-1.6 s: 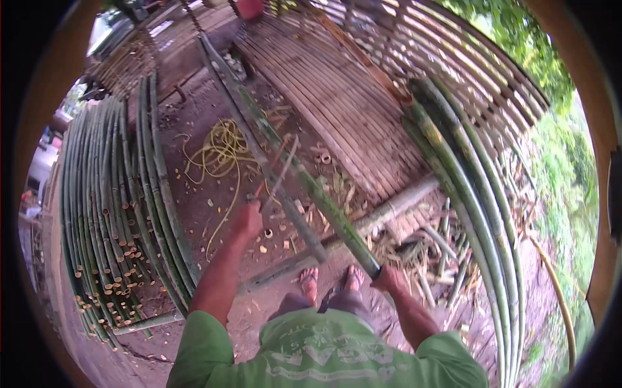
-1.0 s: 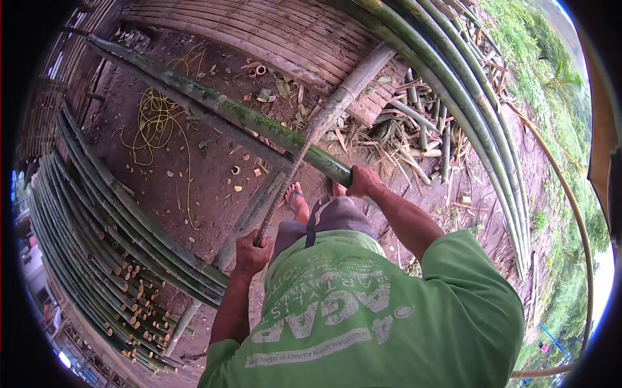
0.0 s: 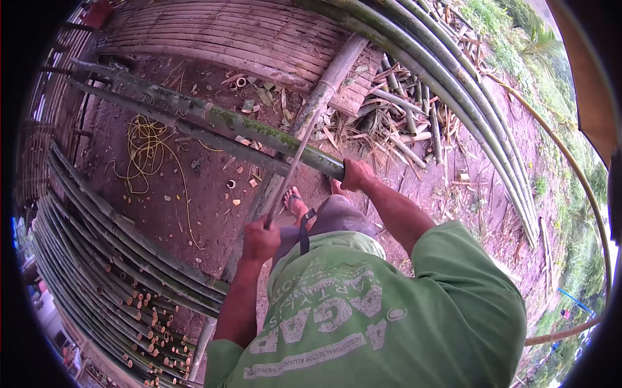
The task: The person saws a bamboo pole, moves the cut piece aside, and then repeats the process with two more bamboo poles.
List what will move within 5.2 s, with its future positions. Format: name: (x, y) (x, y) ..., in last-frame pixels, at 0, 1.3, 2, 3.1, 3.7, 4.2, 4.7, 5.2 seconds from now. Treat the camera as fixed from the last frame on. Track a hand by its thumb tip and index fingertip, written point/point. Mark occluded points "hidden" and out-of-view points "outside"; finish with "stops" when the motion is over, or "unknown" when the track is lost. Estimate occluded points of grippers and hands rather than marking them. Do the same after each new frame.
bow saw: (293, 169) (335, 173) (324, 203) (332, 180) (341, 159) (342, 155) (336, 165) (326, 196)
green bamboo pole: (214, 114) (231, 106) (233, 111) (232, 107) (231, 105) (226, 107) (209, 99) (208, 99)
left hand: (274, 224)/(271, 228) (314, 234)/(310, 230) (308, 258)/(303, 251) (315, 230)/(315, 223) (319, 201)/(318, 196) (330, 194)/(324, 194) (316, 210)/(313, 202) (317, 243)/(315, 237)
right hand: (343, 186)/(346, 172) (331, 189)/(336, 177) (331, 187)/(335, 174) (329, 189)/(337, 178) stops

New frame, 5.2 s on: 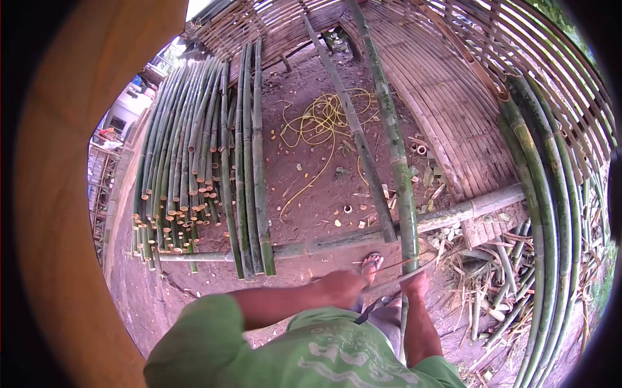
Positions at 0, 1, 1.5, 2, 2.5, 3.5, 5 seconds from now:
bow saw: (399, 274) (415, 272) (420, 273) (422, 272) (393, 282) (414, 275) (406, 275)
green bamboo pole: (394, 139) (414, 167) (416, 167) (421, 171) (424, 169) (421, 173) (416, 169)
left hand: (360, 293)/(364, 289) (370, 287)/(370, 280) (370, 287)/(370, 282) (374, 286)/(375, 283) (341, 299)/(343, 293) (369, 291)/(370, 286) (351, 287)/(352, 284)
right hand: (402, 278)/(414, 275) (405, 281)/(418, 273) (407, 281)/(418, 274) (412, 281)/(422, 271) (415, 277)/(425, 274) (409, 278)/(422, 274) (408, 281)/(419, 275)

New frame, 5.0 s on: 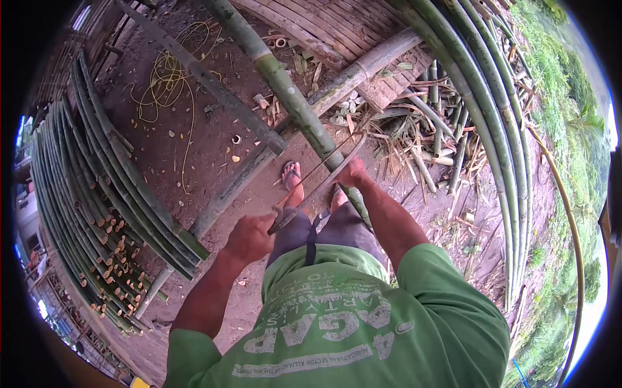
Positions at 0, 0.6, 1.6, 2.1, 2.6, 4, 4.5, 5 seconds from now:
bow saw: (322, 179) (339, 155) (289, 141) (196, 160) (157, 220) (130, 265) (184, 253) (216, 243)
green bamboo pole: (262, 58) (258, 61) (220, 68) (220, 68) (145, 105) (97, 187) (93, 180) (93, 180)
green bamboo pole: hidden hidden (383, 211) (365, 217) (303, 147) (303, 147) (303, 147) (365, 172)
left hand: (270, 230)/(268, 226) (296, 191)/(296, 183) (236, 206)/(227, 209) (206, 232)/(201, 242) (192, 274)/(191, 283) (189, 318)/(191, 330) (230, 307)/(229, 318) (241, 288)/(238, 294)
right hand: (331, 178)/(340, 165) (329, 179)/(343, 167) (354, 169)/(362, 153) (287, 108)/(304, 68) (213, 224)/(231, 191) (182, 283)/(176, 267) (377, 209)/(398, 177) (382, 230)/(396, 211)

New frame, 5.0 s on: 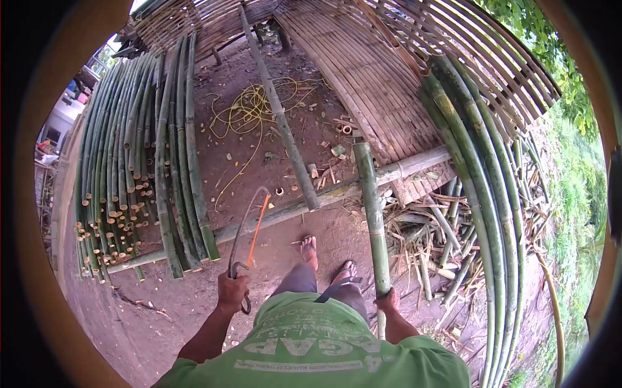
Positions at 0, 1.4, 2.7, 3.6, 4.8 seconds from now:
bow saw: (250, 235) (234, 176) (259, 159) (258, 176) (319, 198)
green bamboo pole: (377, 238) (304, 83) (281, 70) (287, 98) (307, 107)
left hand: (247, 278)/(242, 281) (230, 221)/(223, 227) (249, 186)/(247, 188) (231, 221)/(223, 222) (274, 219)/(268, 219)
right hand: (372, 303)/(389, 291) (353, 230)/(370, 219) (358, 235)/(366, 230) (346, 231)/(363, 217) (349, 196)/(355, 209)

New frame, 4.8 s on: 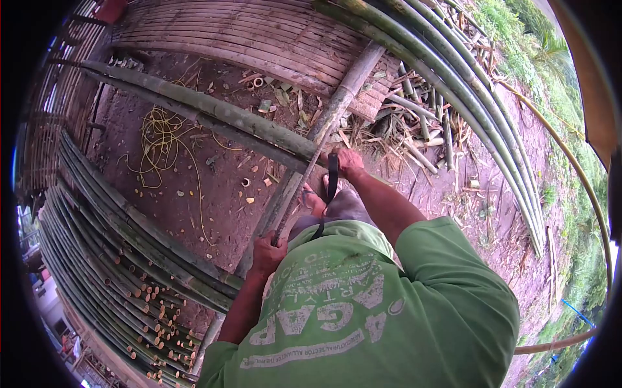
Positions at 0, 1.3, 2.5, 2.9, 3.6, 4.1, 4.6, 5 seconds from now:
bow saw: (302, 182) (338, 188) (353, 157) (352, 156) (349, 158) (352, 157) (337, 182) (343, 166)
green bamboo pole: (219, 111) (248, 119) (246, 115) (249, 115) (221, 104) (240, 117) (251, 114) (247, 113)
left hand: (282, 237)/(277, 242) (316, 250)/(312, 252) (332, 205)/(329, 205) (332, 210)/(329, 210) (331, 202)/(325, 195) (335, 203)/(329, 201) (316, 232)/(314, 231) (320, 222)/(316, 223)
right hand: (324, 155)/(336, 160) (353, 180)/(356, 172) (355, 182)/(356, 174) (355, 180)/(356, 172) (351, 184)/(354, 166) (351, 183)/(353, 173) stops

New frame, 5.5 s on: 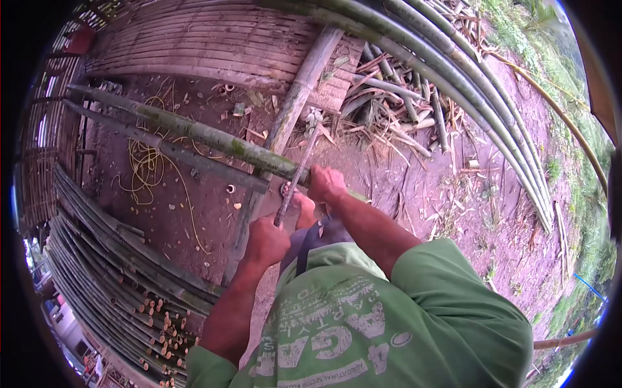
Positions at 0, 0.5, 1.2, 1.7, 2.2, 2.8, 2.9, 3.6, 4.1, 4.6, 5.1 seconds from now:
bow saw: (299, 173) (292, 178) (304, 155) (292, 181) (292, 182) (274, 212) (288, 182) (296, 174) (284, 194) (298, 171) (294, 184)
green bamboo pole: (194, 131) (197, 133) (196, 133) (208, 133) (200, 140) (202, 139) (203, 139) (201, 135) (201, 137) (202, 137) (194, 144)
left hand: (277, 228)/(273, 228) (273, 229)/(270, 232) (283, 207)/(277, 212) (272, 237)/(268, 240) (271, 233)/(267, 234) (248, 268)/(245, 271) (269, 235)/(267, 238) (275, 224)/(273, 224) (263, 249)/(258, 250) (277, 215)/(273, 218) (272, 233)/(271, 231)

